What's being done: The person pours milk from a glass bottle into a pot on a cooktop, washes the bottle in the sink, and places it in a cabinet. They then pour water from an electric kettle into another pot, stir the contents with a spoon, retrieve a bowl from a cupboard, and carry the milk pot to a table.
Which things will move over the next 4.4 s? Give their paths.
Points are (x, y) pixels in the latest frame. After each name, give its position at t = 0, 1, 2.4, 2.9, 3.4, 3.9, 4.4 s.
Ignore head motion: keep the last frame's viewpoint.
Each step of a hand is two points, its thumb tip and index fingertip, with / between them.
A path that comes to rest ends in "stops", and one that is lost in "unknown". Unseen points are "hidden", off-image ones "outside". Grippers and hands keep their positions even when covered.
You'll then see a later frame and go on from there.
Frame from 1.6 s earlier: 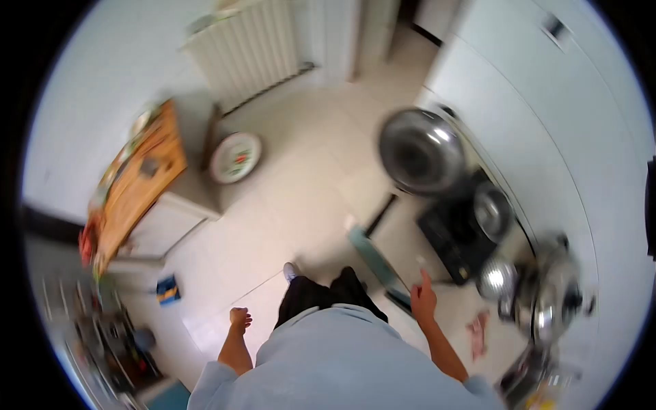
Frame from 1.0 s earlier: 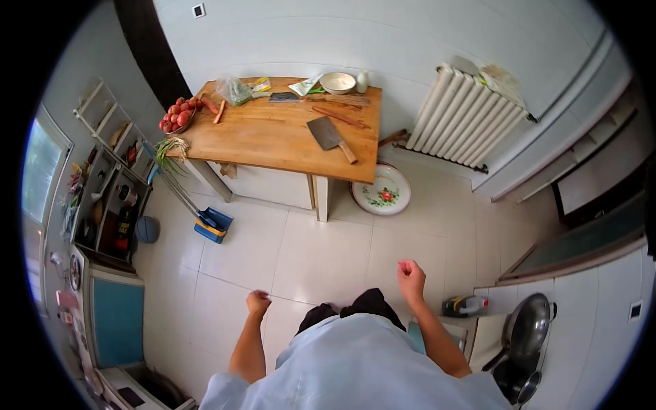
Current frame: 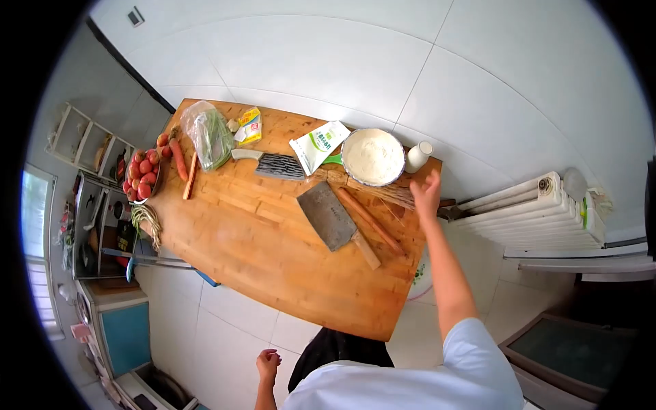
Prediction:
glass milk bottle: (418, 157) (337, 400) outside outside outside stops
left hand: (274, 355)/(275, 351) outside outside outside outside stops
right hand: (411, 185)/(427, 176) outside/(342, 405) outside outside outside stops

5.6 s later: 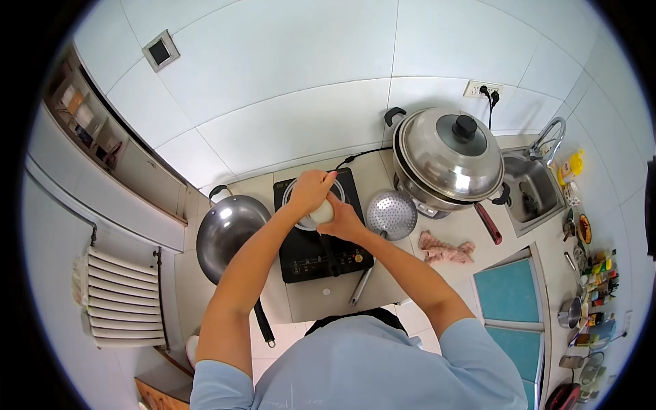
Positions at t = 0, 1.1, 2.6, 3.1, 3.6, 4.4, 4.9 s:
glass milk bottle: (323, 212) (338, 211) (394, 252) (472, 298) (497, 296) (500, 285) (503, 283)
translucent plastic bottle cap: hidden (306, 205) (329, 244) (377, 271) (373, 278) (314, 287) (314, 287)
left hand: (335, 173)/(321, 186) (311, 196)/(302, 194) (341, 246)/(330, 240) (385, 274)/(366, 267) (381, 281)/(363, 276) (322, 284)/(304, 283) (321, 284)/(304, 283)
right hand: (320, 228)/(320, 194) (338, 225)/(340, 201) (391, 257)/(391, 240) (471, 303)/(469, 287) (498, 297)/(496, 286) (502, 285)/(499, 279) (506, 281)/(503, 275)

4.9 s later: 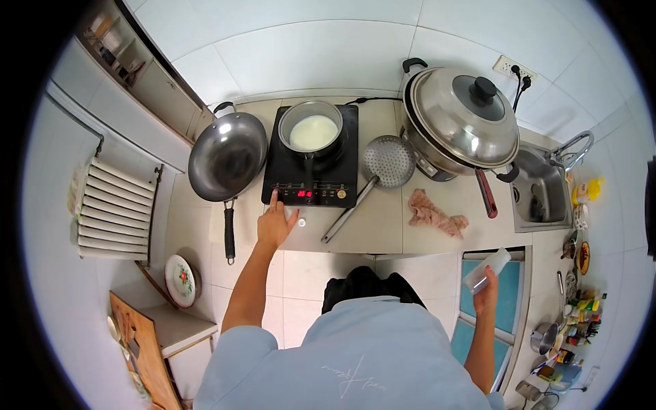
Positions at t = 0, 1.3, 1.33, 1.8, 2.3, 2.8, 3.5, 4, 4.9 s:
glass milk bottle: (486, 271) (559, 170) (558, 171) (552, 191) (550, 183) stops
translucent plastic bottle cap: (288, 213) (553, 171) (555, 170) (554, 174) (548, 173) (545, 169) stops
left hand: (296, 212)/(279, 208) (555, 159)/(548, 165) (555, 156)/(551, 165) (557, 175)/(554, 171) (550, 166)/(548, 167) (547, 166)/(546, 164) stops
right hand: (490, 269)/(488, 262) (558, 177)/(564, 167) (558, 179)/(563, 168) (549, 195)/(553, 186) (548, 189)/(552, 177) (547, 184)/(550, 173) stops

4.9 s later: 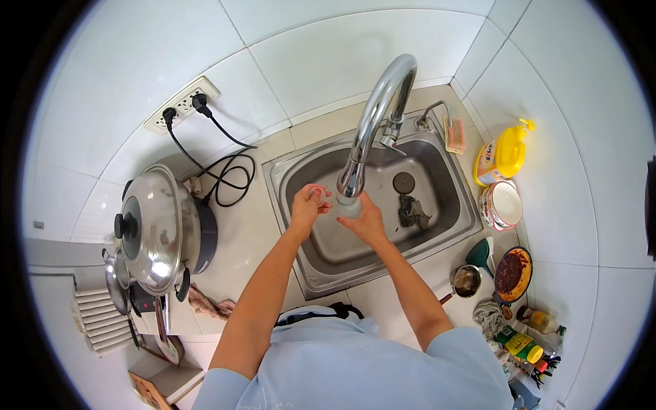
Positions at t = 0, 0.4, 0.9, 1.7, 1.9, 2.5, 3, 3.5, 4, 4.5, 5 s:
glass milk bottle: (350, 206) (383, 207) (379, 206) (377, 206) (378, 206) (401, 156) (344, 218) (321, 229) (319, 219) stops
translucent plastic bottle cap: (319, 195) (346, 205) (341, 211) (337, 199) (339, 202) (326, 207) (333, 213) hidden hidden hidden hidden
left hand: (322, 192)/(322, 186) (348, 199)/(348, 196) (343, 198)/(344, 200) (336, 188)/(347, 196) (339, 193)/(346, 194) (323, 201)/(333, 195) (345, 223)/(340, 198) (318, 210)/(321, 197) (316, 206)/(311, 188) (321, 197)/(315, 181) (315, 188)/(308, 168)
right hand: (342, 218)/(354, 190) (371, 221)/(390, 195) (367, 220)/(385, 194) (366, 221)/(383, 195) (366, 220)/(384, 194) (389, 172)/(407, 146) (341, 233)/(346, 203) (314, 245)/(321, 212) (314, 237)/(321, 203) (311, 243)/(325, 205) (305, 216)/(317, 183)

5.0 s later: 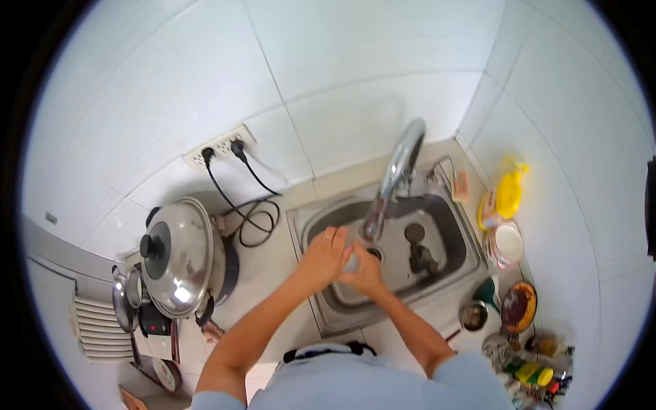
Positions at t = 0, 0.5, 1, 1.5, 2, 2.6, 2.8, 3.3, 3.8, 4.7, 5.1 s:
glass milk bottle: (351, 261) (319, 255) (143, 300) (137, 299) (145, 293) (130, 286) (122, 291) (117, 301) (136, 300) (128, 294) (108, 296)
left hand: (345, 234)/(339, 216) (316, 242)/(308, 236) (124, 281)/(123, 281) (137, 326)/(148, 324) (147, 327)/(155, 326) (140, 321)/(149, 320) (141, 320)/(149, 318) (141, 316)/(149, 314) (150, 318)/(158, 317) (148, 330)/(156, 329) (142, 328)/(149, 326)
right hand: (334, 259)/(345, 229) (311, 267)/(318, 234) (145, 311)/(129, 275) (136, 308)/(131, 289) (145, 301)/(141, 283) (127, 296)/(125, 273) (117, 299)/(118, 279) (117, 311)/(114, 292) (137, 311)/(131, 286) (131, 305)/(126, 283) (103, 304)/(106, 284)

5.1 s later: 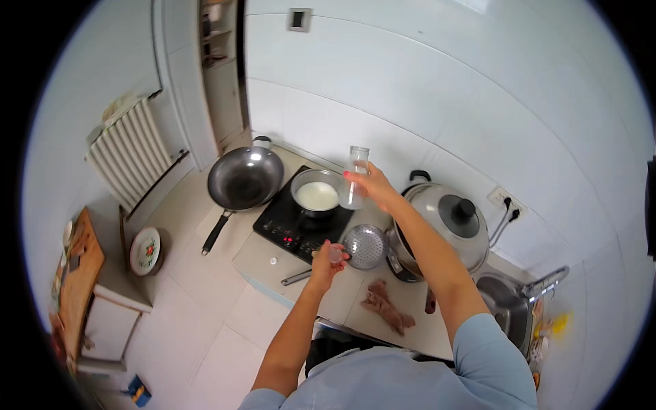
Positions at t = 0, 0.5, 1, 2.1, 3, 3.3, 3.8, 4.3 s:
glass milk bottle: (355, 177) (513, 285) (490, 331) (513, 315) (511, 310) stops
translucent plastic bottle cap: (335, 254) (460, 252) (504, 305) (507, 307) hidden hidden (501, 309) (490, 309)
left hand: (328, 241)/(343, 248) (460, 232)/(468, 247) (509, 296)/(505, 301) (510, 302)/(509, 301) (522, 299)/(513, 306) (507, 300)/(500, 307) (504, 301)/(500, 306) (493, 298)/(491, 303)
right hand: (348, 176)/(356, 165) (511, 286)/(516, 271) (497, 320)/(486, 325) (510, 318)/(515, 312) (513, 301)/(510, 299) (511, 303)/(508, 302) (508, 312)/(514, 305) (507, 311)/(513, 304)

